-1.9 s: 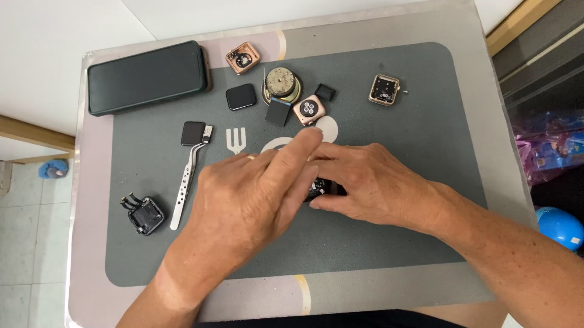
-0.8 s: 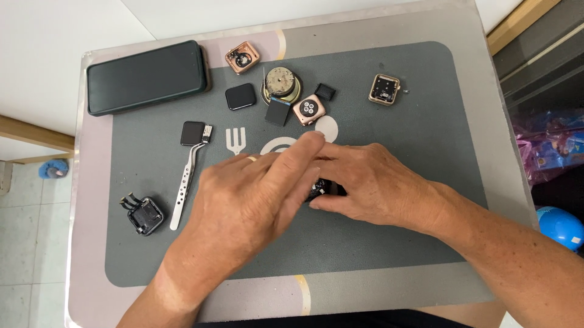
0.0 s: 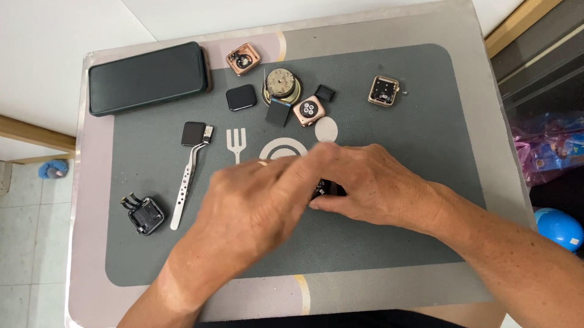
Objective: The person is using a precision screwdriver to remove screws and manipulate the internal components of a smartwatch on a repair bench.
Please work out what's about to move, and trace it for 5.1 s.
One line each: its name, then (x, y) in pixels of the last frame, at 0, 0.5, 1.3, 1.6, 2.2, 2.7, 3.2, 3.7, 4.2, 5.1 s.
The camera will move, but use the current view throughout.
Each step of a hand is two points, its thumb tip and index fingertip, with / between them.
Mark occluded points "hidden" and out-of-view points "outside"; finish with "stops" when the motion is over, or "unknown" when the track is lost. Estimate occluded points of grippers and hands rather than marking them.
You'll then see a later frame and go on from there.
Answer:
left hand: (290, 165)/(325, 151) (307, 161)/(316, 138) (291, 155)/(316, 146) (306, 153)/(317, 147) (292, 172)/(319, 153) (289, 162)/(314, 152) (298, 169)/(320, 151) (299, 160)/(313, 148) (293, 170)/(326, 152) (293, 159)/(315, 151)
right hand: (316, 201)/(311, 177) (315, 204)/(307, 178) (315, 204)/(301, 176) (314, 204)/(309, 184) (316, 196)/(317, 187) (317, 205)/(309, 182) (317, 201)/(310, 182) (316, 205)/(305, 181) (313, 201)/(313, 184) (312, 198)/(308, 182)

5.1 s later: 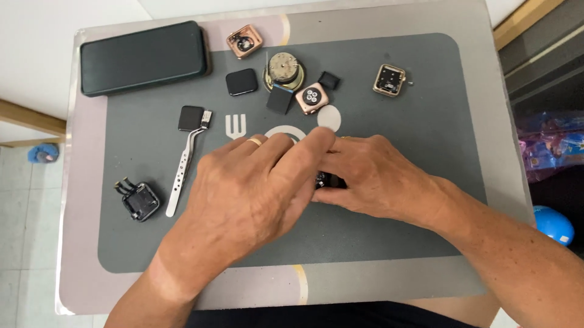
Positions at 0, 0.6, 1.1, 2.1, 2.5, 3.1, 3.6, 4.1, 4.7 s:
left hand: (299, 146)/(321, 138) (297, 141)/(320, 130) (297, 143)/(320, 136) (304, 158)/(329, 135) (305, 155)/(322, 122) (300, 146)/(322, 139) (278, 157)/(324, 142) (286, 163)/(317, 147) (305, 142)/(307, 132)
right hand: (314, 189)/(310, 172) (314, 191)/(311, 171) (315, 188)/(319, 178) (316, 194)/(308, 169) (313, 195)/(308, 170) (313, 191)/(316, 174) (316, 188)/(322, 171) (318, 183)/(327, 174) (313, 192)/(307, 168)

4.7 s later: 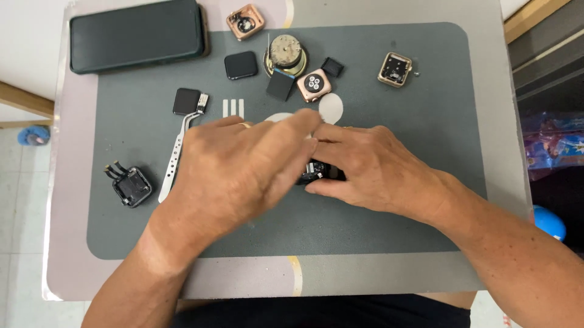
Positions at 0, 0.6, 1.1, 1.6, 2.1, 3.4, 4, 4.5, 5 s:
opened black smartwatch body: (318, 171) (325, 172) (336, 176) (322, 177) (322, 175) (316, 173) (322, 173) stops
left hand: (307, 130)/(309, 119) (274, 131)/(312, 126) (311, 134)/(322, 128) (281, 150)/(322, 137) (319, 141)/(328, 111) (272, 144)/(304, 141) (305, 126)/(317, 116) (294, 130)/(320, 126) (321, 138)/(320, 115)
right hand: (312, 184)/(306, 159) (308, 182)/(301, 159) (318, 175)/(330, 170) (309, 187)/(309, 163) (311, 188)/(309, 161) (310, 184)/(299, 151) (309, 184)/(311, 160) (307, 183)/(320, 166) (308, 185)/(307, 159)

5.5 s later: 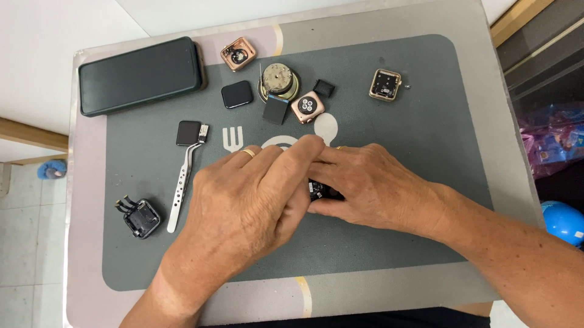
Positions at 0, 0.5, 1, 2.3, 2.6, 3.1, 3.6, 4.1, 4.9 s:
left hand: (280, 163)/(313, 147) (275, 161)/(310, 143) (299, 159)/(310, 145) (274, 171)/(314, 151) (283, 159)/(306, 155) (299, 167)/(317, 156) (280, 182)/(317, 156) (299, 168)/(314, 157) (272, 170)/(305, 157)
right hand: (309, 204)/(296, 173) (307, 204)/(295, 173) (306, 203)/(304, 177) (312, 195)/(308, 184) (306, 199)/(310, 189) (310, 194)/(324, 190) (314, 193)/(321, 189) (308, 199)/(318, 191) (310, 199)/(297, 182)

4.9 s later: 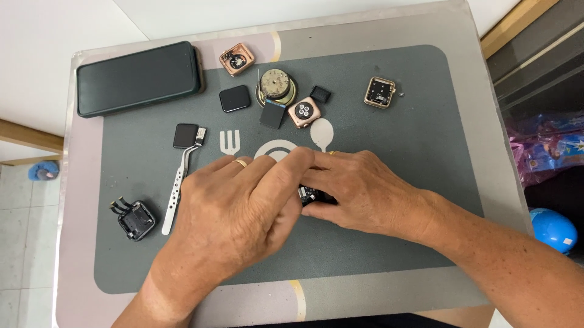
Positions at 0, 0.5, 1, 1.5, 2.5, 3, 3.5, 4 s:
left hand: (269, 173)/(301, 160) (276, 176)/(309, 160) (299, 165)/(310, 153) (282, 167)/(309, 156) (288, 169)/(308, 159) (292, 160)/(306, 158) (286, 167)/(308, 160) (287, 162)/(309, 155)
right hand: (306, 202)/(293, 185) (305, 201)/(306, 191) (305, 199)/(309, 193) (304, 203)/(301, 190) (308, 199)/(312, 192) (302, 203)/(310, 191) stops

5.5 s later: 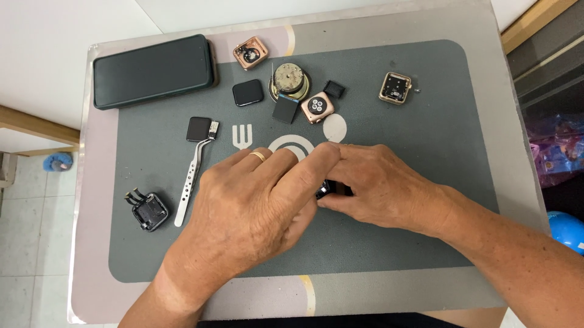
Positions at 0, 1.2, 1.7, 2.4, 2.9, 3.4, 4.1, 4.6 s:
opened black smartwatch body: (333, 189) (338, 191) (332, 190) (326, 188) (332, 190) (328, 189) (319, 186) (309, 188)
left hand: (284, 171)/(324, 152) (315, 161)/(321, 156) (305, 161)/(320, 152) (289, 156)/(317, 153) (320, 165)/(318, 146) (314, 159)/(314, 142) (282, 156)/(314, 144) (173, 121)/(160, 84)
right hand: (324, 190)/(326, 188) (323, 190)/(328, 186) (322, 189)/(319, 184) (321, 195)/(316, 181) (317, 194)/(311, 180) (319, 195)/(305, 180) (319, 195)/(299, 172) (313, 192)/(296, 169)

